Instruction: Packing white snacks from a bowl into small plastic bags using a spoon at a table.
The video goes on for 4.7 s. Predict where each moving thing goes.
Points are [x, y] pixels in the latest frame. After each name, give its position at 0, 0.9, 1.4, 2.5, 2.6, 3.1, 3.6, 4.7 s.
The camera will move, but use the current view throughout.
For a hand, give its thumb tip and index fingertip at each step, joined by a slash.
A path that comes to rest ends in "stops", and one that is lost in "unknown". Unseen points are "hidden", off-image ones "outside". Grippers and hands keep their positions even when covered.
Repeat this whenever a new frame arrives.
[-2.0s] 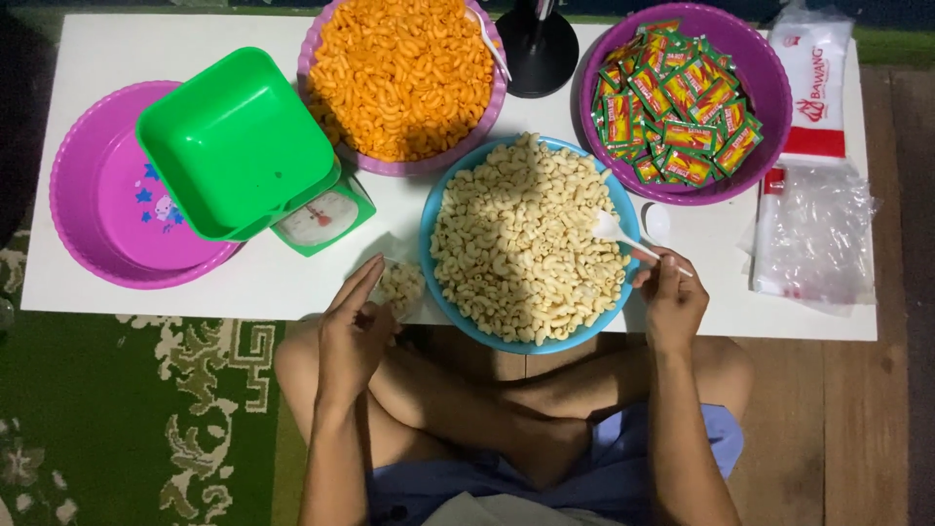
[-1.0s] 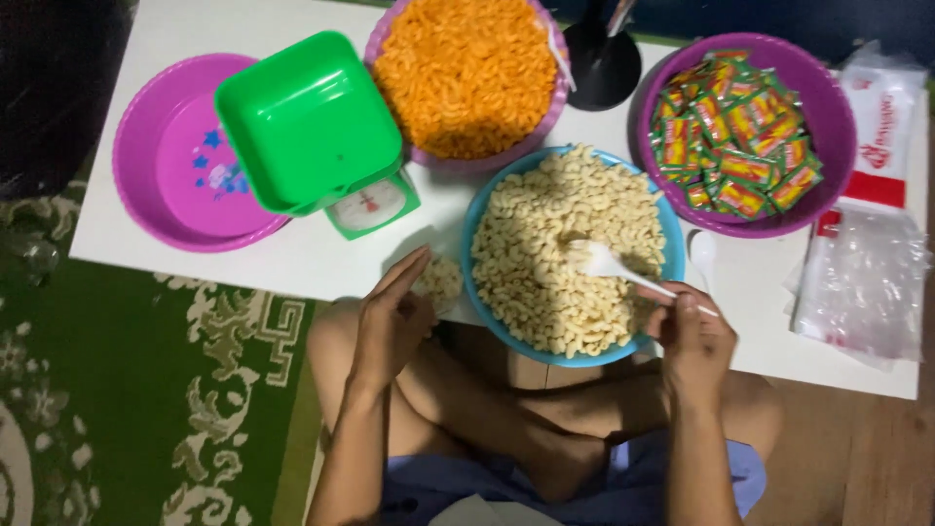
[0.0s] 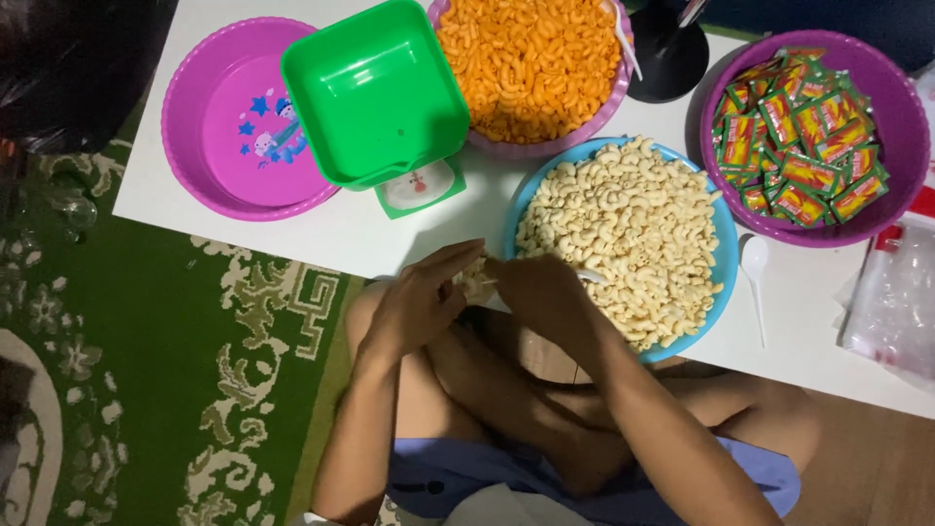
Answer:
white plastic spoon: [581, 275] [746, 250] [731, 263] [601, 274] [694, 251] [738, 258] [731, 266] [607, 273]
small clear plastic bag of white snacks: [476, 278] [484, 267] [483, 263] [479, 259] [480, 263] stops
left hand: [448, 289]/[480, 244] [455, 284]/[474, 247] [451, 283]/[467, 241] [459, 283]/[467, 234] [458, 285]/[468, 239] [461, 288]/[471, 242] stops
right hand: [511, 285]/[495, 268] [802, 265]/[765, 261] [796, 283]/[754, 272] [661, 318]/[627, 318] [753, 304]/[724, 280] [787, 282]/[754, 265] [771, 284]/[740, 273] [676, 276]/[636, 281]

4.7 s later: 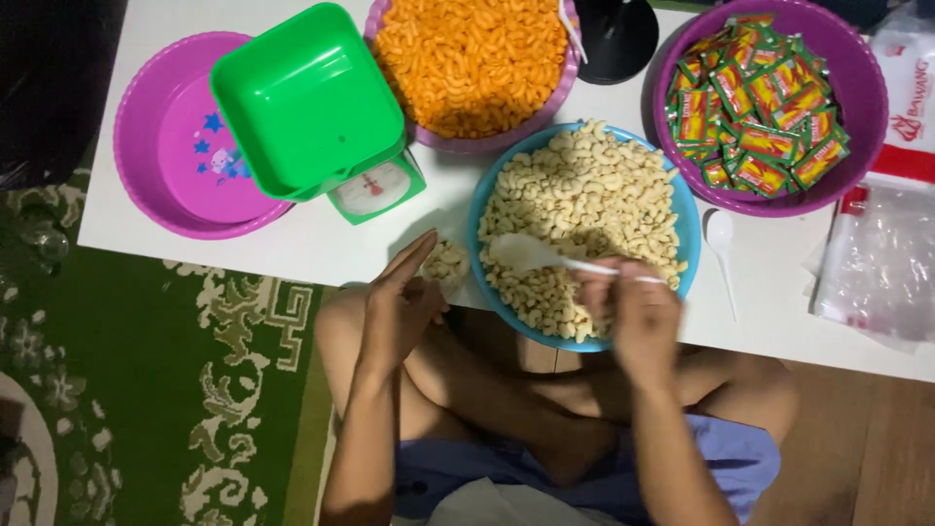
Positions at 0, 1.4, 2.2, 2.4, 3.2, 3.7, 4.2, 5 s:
white plastic spoon: [562, 262] [700, 251] [714, 258] [667, 252] [578, 266] [692, 263] [691, 261] [563, 260]
right hand: [630, 259]/[592, 267] [750, 268]/[722, 260] [770, 272]/[741, 264] [732, 263]/[700, 256] [615, 303]/[585, 293] [731, 277]/[707, 271] [741, 272]/[712, 266] [631, 267]/[602, 265]

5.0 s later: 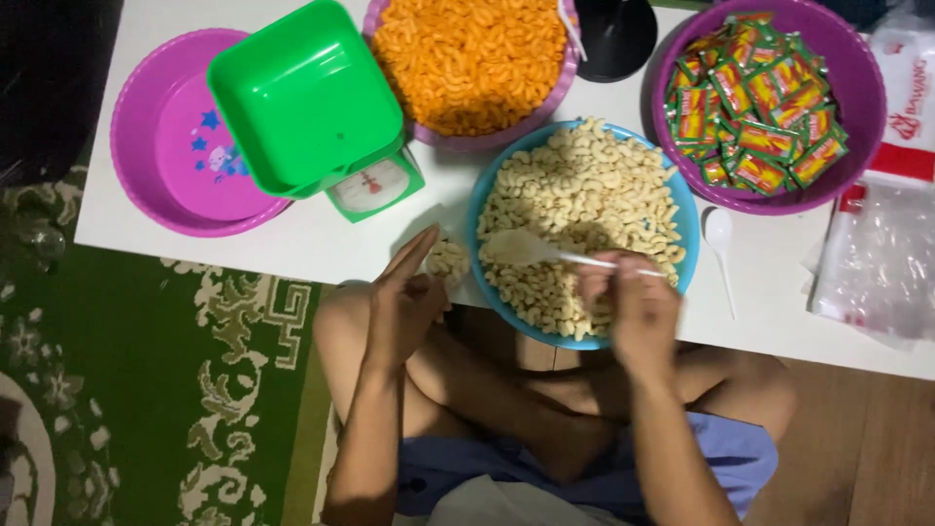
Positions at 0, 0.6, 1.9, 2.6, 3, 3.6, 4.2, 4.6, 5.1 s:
white plastic spoon: [562, 256] [521, 247] [678, 227] [706, 223] [720, 231] [723, 242] [525, 242] [456, 258] [706, 216]
small clear plastic bag of white snacks: [447, 260] [442, 264] [445, 269] [449, 246] [444, 247] [439, 254] [438, 251] [427, 250] [444, 255]
left hand: [428, 283]/[431, 230] [430, 285]/[427, 234] [419, 275]/[428, 248] [423, 271]/[434, 230] [418, 273]/[428, 227] [417, 274]/[420, 224] [428, 272]/[429, 219] [418, 268]/[413, 213] [423, 273]/[431, 224]
right hand: [631, 262]/[601, 260] [542, 280]/[513, 280] [702, 241]/[691, 246] [756, 241]/[723, 233] [781, 250]/[747, 239] [802, 262]/[767, 254] [596, 232]/[562, 239] [502, 295]/[481, 279] [760, 254]/[734, 236]

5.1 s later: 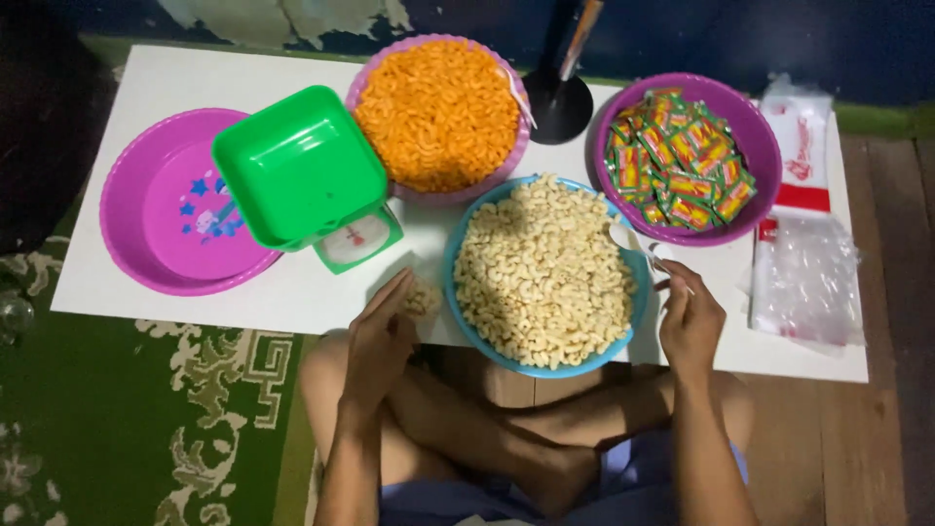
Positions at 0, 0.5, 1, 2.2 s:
white plastic spoon: [640, 251] [639, 260] [642, 267] [576, 277]
right hand: [686, 280]/[665, 266] [667, 286]/[648, 274] [679, 285]/[657, 276] [636, 286]/[610, 283]

